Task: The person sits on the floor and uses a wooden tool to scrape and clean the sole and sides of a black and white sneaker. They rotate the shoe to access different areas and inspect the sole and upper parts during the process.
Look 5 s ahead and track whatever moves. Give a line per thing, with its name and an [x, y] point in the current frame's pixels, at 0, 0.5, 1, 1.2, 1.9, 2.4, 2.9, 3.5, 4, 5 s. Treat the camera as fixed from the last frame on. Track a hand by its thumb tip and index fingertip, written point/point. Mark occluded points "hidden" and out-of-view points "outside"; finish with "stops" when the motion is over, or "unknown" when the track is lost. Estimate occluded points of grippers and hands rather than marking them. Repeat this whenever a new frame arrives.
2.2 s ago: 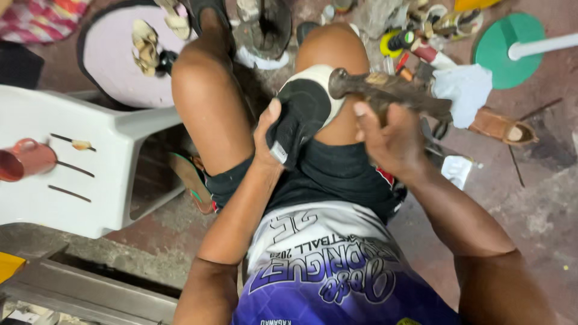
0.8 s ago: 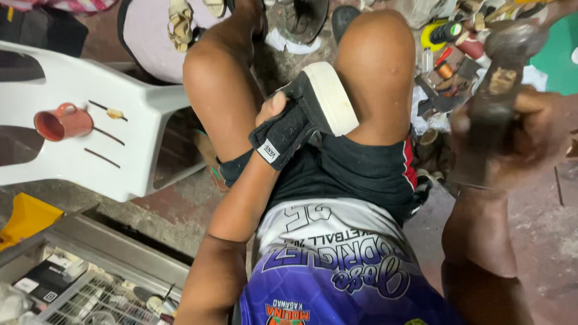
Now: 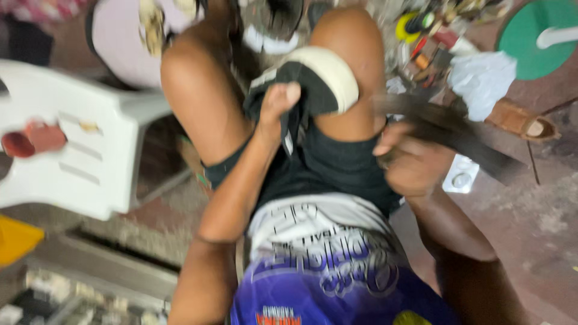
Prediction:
black and white sneaker: [305, 86] [289, 82] [276, 91] [273, 87] [276, 85] [281, 86] [273, 88] [271, 116] [269, 117] [257, 117]
cobbler's hammer with wooden handle: [438, 128] [479, 109] [471, 110] [443, 123] [405, 145] [396, 130] [382, 127] [407, 165] [360, 153] [336, 160]
left hand: [288, 87]/[310, 70] [305, 113]/[313, 88] [295, 123]/[296, 81] [304, 123]/[305, 90] [306, 102]/[309, 86] [316, 102]/[320, 89] [320, 115]/[323, 99] [331, 151]/[334, 130] [334, 153]/[331, 131] [270, 135]/[286, 130]
right hand: [393, 130]/[385, 134] [429, 114]/[408, 126] [436, 132]/[455, 108] [397, 134]/[420, 112] [373, 148]/[387, 118] [361, 126]/[374, 102] [347, 123]/[358, 103] [368, 166]/[397, 131] [329, 151]/[339, 122] [314, 159]/[321, 129]

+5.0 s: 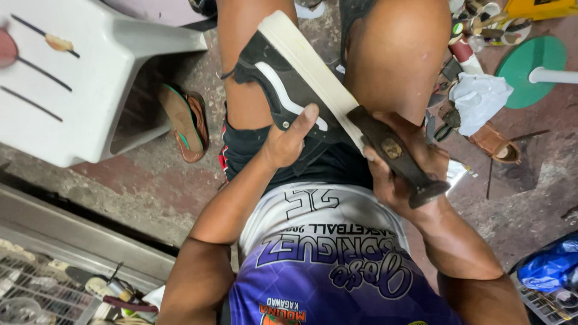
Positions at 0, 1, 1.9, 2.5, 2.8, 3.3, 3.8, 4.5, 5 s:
black and white sneaker: [298, 83] [273, 75] [340, 65] [332, 97] [422, 128] [428, 125] [432, 127] [403, 127] [425, 123]
cobbler's hammer with wooden handle: [393, 152] [459, 86] [390, 69] [356, 141] [352, 130] [346, 111] [337, 102] [326, 146] hidden
left hand: [310, 107]/[323, 106] [221, 39]/[279, 22] [288, 38]/[333, 19] [358, 126]/[365, 111] [404, 140]/[439, 129] [413, 133]/[433, 124] [417, 139]/[450, 131] [393, 125]/[416, 107] [383, 72]/[369, 52]
right hand: [366, 146]/[386, 115] [446, 74]/[449, 43] [369, 69]/[362, 74] [396, 96]/[385, 94] [389, 119]/[380, 116] [385, 124]/[378, 122] [374, 161]/[368, 158] [385, 120]/[381, 121] unknown

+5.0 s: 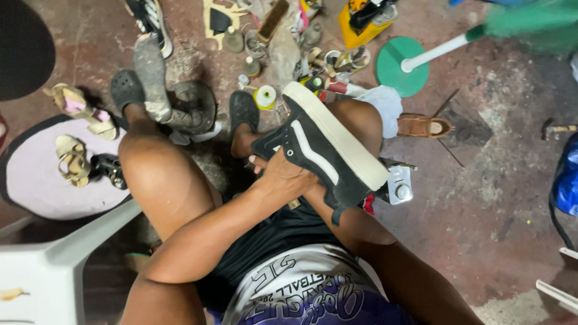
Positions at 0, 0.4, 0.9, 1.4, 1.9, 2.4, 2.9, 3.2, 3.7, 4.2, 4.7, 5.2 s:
black and white sneaker: [327, 149] [336, 147] [329, 122] [249, 111] [293, 164] [292, 162] [277, 169] [276, 174] [266, 189] [251, 191] [246, 195] [238, 188]
cobbler's hammer with wooden handle: hidden hidden hidden [302, 188] [374, 192] [359, 163] [368, 203] [352, 183] [354, 159] [308, 179] [279, 139] [326, 180]
left hand: [270, 141]/[253, 136] [271, 145]/[251, 143] [310, 157]/[302, 149] [259, 127]/[269, 104] [318, 198]/[315, 168] [317, 194]/[312, 176] [317, 206]/[303, 174] [313, 209]/[296, 166] [299, 218]/[281, 183] [289, 218]/[269, 187] [256, 200]/[244, 172] [246, 190]/[248, 194]

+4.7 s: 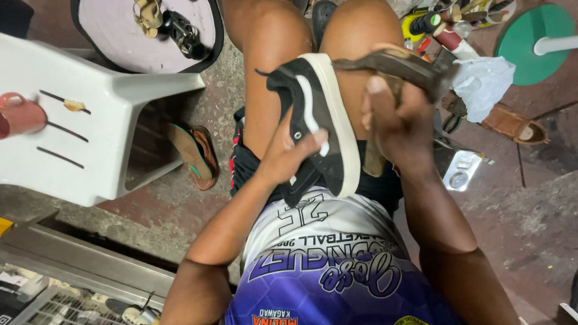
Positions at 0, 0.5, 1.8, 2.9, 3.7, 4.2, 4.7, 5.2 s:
black and white sneaker: [316, 122] [316, 110] [337, 100] [338, 118] [335, 103] [321, 96] [342, 92] [341, 92]
cobbler's hammer with wooden handle: [390, 74] [418, 146] [450, 114] [423, 100] [416, 105] [495, 106] [457, 109] [423, 95]
left hand: [327, 132]/[325, 96] [325, 116]/[321, 122] [350, 113]/[351, 99] [348, 114]/[356, 97] [344, 103]/[352, 85] [315, 97]/[331, 83] [346, 93]/[347, 91] [345, 88]/[354, 76]
right hand: [377, 81]/[378, 56] [398, 151]/[409, 121] [420, 121]/[430, 109] [389, 114]/[395, 129] [397, 126]/[381, 139] [457, 122]/[458, 121] [426, 116]/[451, 106] [398, 95]/[400, 96]

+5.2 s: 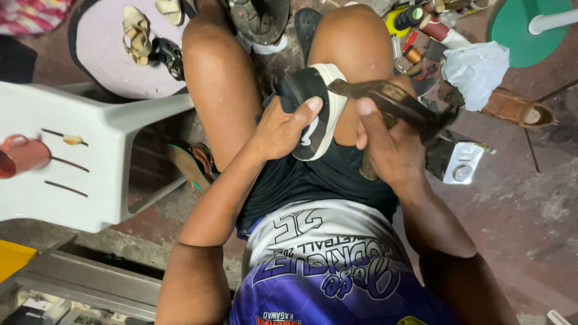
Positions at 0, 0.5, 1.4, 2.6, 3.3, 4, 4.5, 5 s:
black and white sneaker: [314, 107] [305, 105] [318, 106] [289, 114] [276, 110] [266, 113] [255, 78] [274, 73]
cobbler's hammer with wooden handle: [390, 103] [387, 118] [416, 138] [368, 138] [301, 89] [434, 83] hidden hidden
left hand: [316, 103]/[326, 90] [303, 90]/[318, 78] [361, 161]/[352, 147] [346, 167]/[340, 150] [340, 167]/[334, 152] [287, 154]/[286, 112] [193, 69]/[230, 45] [200, 69]/[258, 36]
right hand: [365, 105]/[370, 105] [366, 113]/[368, 118] [393, 139]/[399, 129] [341, 143]/[353, 138] [266, 100]/[276, 91] [431, 87]/[443, 83] [389, 138]/[395, 139] [479, 94]/[473, 89]

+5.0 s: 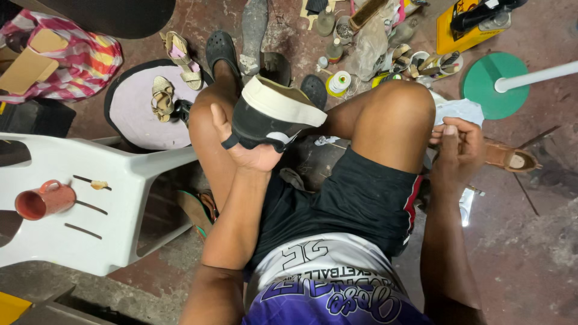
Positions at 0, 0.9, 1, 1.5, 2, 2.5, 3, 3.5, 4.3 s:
black and white sneaker: [275, 113] [346, 84] [351, 73] [324, 81] [318, 84] [306, 84] [308, 93] [307, 88] [317, 81]
left hand: [217, 110]/[263, 86] [304, 126]/[294, 101] [306, 123]/[293, 99] [331, 124]/[313, 97] [319, 120]/[309, 96] [310, 110]/[307, 95] [302, 105]/[305, 99] [284, 100]/[301, 98] [277, 91]/[316, 92]
right hand: [448, 127]/[443, 124] [343, 129]/[346, 101] [341, 126]/[352, 95] [343, 125]/[343, 98] [369, 116]/[386, 93] [341, 126]/[333, 108] [349, 117]/[339, 106] [331, 133]/[341, 98] [339, 115]/[345, 94]

